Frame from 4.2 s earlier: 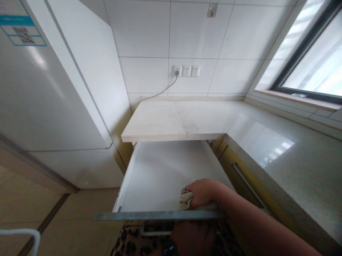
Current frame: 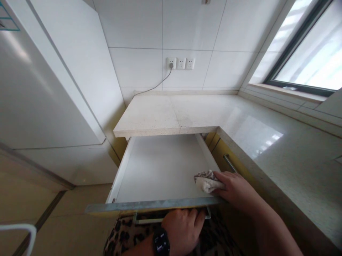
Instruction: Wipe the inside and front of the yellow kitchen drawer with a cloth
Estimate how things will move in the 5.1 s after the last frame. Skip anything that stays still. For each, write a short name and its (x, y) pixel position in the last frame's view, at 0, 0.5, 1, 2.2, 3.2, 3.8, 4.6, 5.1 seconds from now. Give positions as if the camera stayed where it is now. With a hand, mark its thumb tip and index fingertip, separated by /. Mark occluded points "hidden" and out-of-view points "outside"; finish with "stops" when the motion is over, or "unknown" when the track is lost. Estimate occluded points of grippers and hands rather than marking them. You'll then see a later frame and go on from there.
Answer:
beige patterned cleaning cloth: (208, 183) (132, 197) (174, 190) (187, 163) (173, 180) (186, 163) (186, 162) (175, 171)
right hand: (214, 189)/(209, 176) (134, 208)/(142, 189) (181, 199)/(180, 189) (183, 160)/(185, 152) (174, 181)/(168, 167) (182, 161)/(183, 152) (183, 161)/(184, 151) (177, 177)/(167, 157)

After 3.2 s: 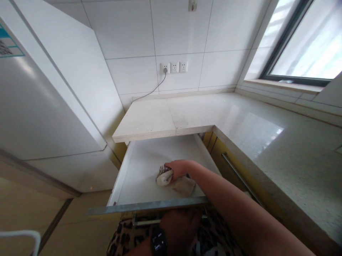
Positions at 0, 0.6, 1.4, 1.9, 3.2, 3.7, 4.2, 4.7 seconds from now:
beige patterned cleaning cloth: (172, 181) (184, 163) (184, 163) (173, 172) (180, 164) (184, 159) (178, 165) (189, 155)
right hand: (172, 182)/(167, 169) (180, 162)/(181, 153) (181, 161)/(182, 152) (175, 178)/(165, 159) (179, 166)/(173, 153) (182, 160)/(179, 147) (178, 166)/(171, 152) (187, 155)/(186, 145)

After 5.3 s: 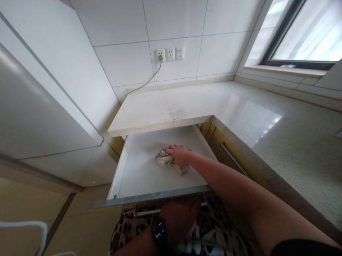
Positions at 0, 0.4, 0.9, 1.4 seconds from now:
beige patterned cleaning cloth: (170, 161) (178, 151) (171, 156) (161, 175)
right hand: (173, 163)/(164, 152) (178, 153)/(174, 142) (171, 158)/(165, 146) (161, 178)/(150, 165)

